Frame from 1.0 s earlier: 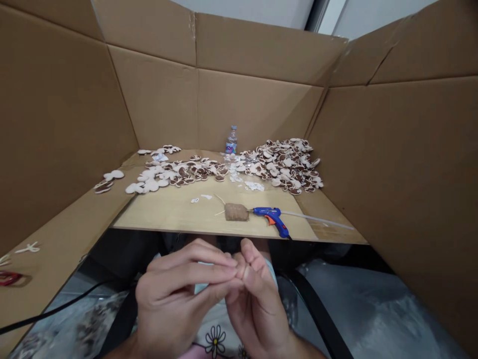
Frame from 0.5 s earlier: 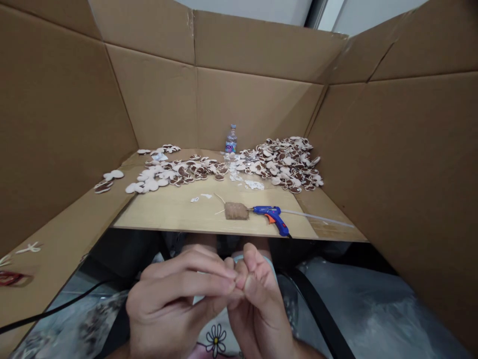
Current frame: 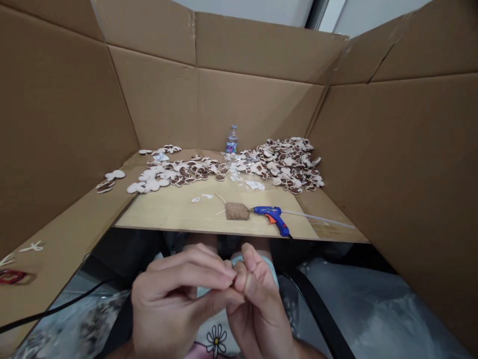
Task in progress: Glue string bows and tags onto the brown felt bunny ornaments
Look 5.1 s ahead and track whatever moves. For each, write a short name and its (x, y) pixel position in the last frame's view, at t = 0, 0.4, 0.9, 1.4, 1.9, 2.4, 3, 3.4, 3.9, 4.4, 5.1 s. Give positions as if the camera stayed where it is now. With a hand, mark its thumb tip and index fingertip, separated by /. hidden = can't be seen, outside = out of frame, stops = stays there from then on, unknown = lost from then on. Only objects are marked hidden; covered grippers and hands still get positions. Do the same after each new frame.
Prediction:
blue hot glue gun: (273, 215) (273, 215) (273, 215) (271, 213) (272, 210) (283, 195) (266, 207) (267, 208) (269, 208) (272, 207) (272, 211)
brown felt bunny ornament: hidden hidden hidden hidden hidden (231, 177) (222, 204) (221, 205) (220, 205) (219, 205) (199, 194)
left hand: (240, 298)/(236, 292) (224, 272)/(211, 271) (155, 230)/(160, 234) (184, 200)/(179, 191) (223, 170)/(219, 168) (232, 180)/(225, 182) (222, 216)/(221, 211) (221, 217)/(219, 213) (220, 218)/(219, 215) (221, 218)/(218, 214) (198, 205)/(196, 199)
right hand: (247, 279)/(255, 272) (250, 268)/(252, 264) (262, 226)/(266, 224) (278, 213)/(279, 215) (277, 220)/(274, 217) (282, 210)/(280, 200) (263, 225)/(265, 212) (264, 226)/(266, 214) (268, 226)/(268, 214) (270, 226)/(270, 212) (271, 218)/(274, 218)

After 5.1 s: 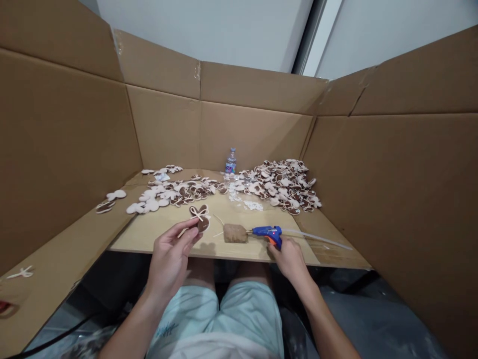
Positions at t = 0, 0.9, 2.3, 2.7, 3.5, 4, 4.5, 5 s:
brown felt bunny ornament: (199, 217) (179, 216) (182, 218) (190, 224) (200, 235) (199, 237) (198, 235) (205, 242)
small white tag: hidden hidden (202, 232) (201, 238) (205, 253) (205, 256) (205, 254) hidden
left hand: (198, 228)/(197, 222) (177, 220)/(177, 212) (186, 235)/(183, 230) (191, 241)/(193, 237) (196, 255)/(194, 256) (201, 257)/(191, 260) (201, 254)/(189, 255) (209, 261)/(192, 260)

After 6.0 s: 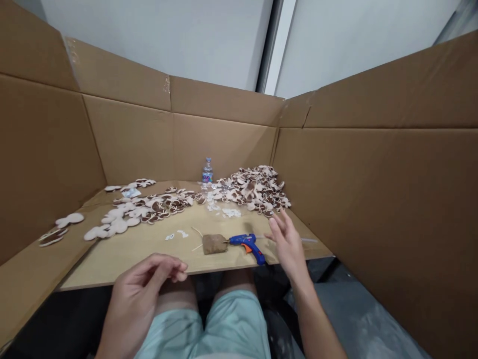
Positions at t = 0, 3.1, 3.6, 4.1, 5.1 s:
blue hot glue gun: (247, 244) (248, 242) (248, 242) (247, 245) (242, 211)
right hand: (264, 225)/(262, 217) (257, 241)/(258, 240) (256, 243)/(257, 243) (258, 249)/(257, 247) unknown

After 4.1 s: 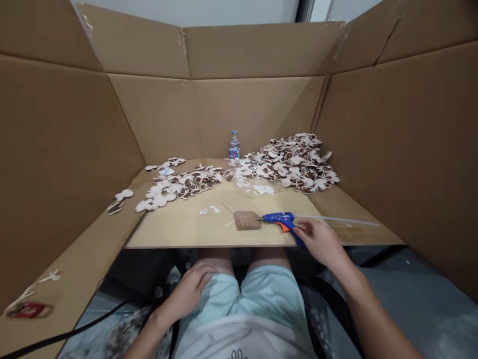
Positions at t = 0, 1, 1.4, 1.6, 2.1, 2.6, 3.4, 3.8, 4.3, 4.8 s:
blue hot glue gun: (283, 222) (276, 183) (273, 168) (257, 156) (253, 173) (253, 179) stops
brown felt bunny ornament: hidden hidden (211, 183) (216, 177) (227, 182) stops
left hand: (212, 275)/(218, 273) (216, 185)/(212, 182) (214, 187)/(213, 181) (222, 180)/(215, 175) (225, 183)/(220, 184) (230, 186)/(231, 184) stops

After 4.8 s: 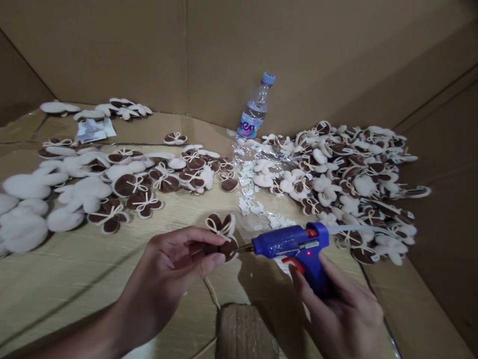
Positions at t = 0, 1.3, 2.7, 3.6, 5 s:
blue hot glue gun: (297, 249) outside outside stops
brown felt bunny ornament: (222, 235) (112, 313) hidden hidden hidden
left hand: (223, 258)/(223, 246) (102, 351)/(128, 279) unknown
right hand: (295, 267)/(303, 254) outside/(333, 355) (125, 312)/(145, 296) unknown

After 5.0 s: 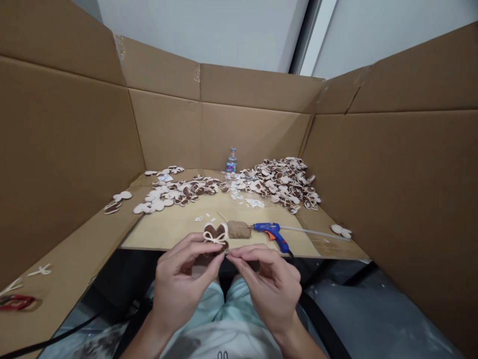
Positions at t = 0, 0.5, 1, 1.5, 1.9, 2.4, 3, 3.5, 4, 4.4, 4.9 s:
blue hot glue gun: (271, 232) (271, 232) (271, 232) (271, 232) (271, 230) (269, 230) (270, 219) (267, 220) (267, 228) stops
brown felt bunny ornament: (217, 238) (220, 244) (225, 249) (238, 282) hidden hidden hidden hidden hidden hidden hidden
brown felt bunny ornament: hidden hidden hidden hidden hidden hidden hidden (215, 214) (222, 226) stops
small white tag: (226, 252) (228, 260) (236, 278) (242, 292) hidden hidden hidden hidden hidden hidden hidden
left hand: (220, 260)/(224, 250) (223, 261)/(220, 259) (236, 265)/(226, 258) (234, 280)/(232, 266) (199, 225)/(201, 230) (201, 190)/(198, 186) (205, 184)/(202, 180) (212, 219)/(214, 223) (220, 233)/(228, 230) (224, 238)/(231, 232) (225, 241)/(228, 233)
right hand: (235, 263)/(241, 260) (230, 261)/(246, 251) (235, 256)/(228, 244) (238, 262)/(242, 273) (280, 230)/(275, 225) (278, 239)/(275, 237) (277, 230)/(275, 222) (273, 231)/(271, 220) (266, 243)/(270, 229) (267, 244)/(270, 229) (269, 246)/(271, 231)

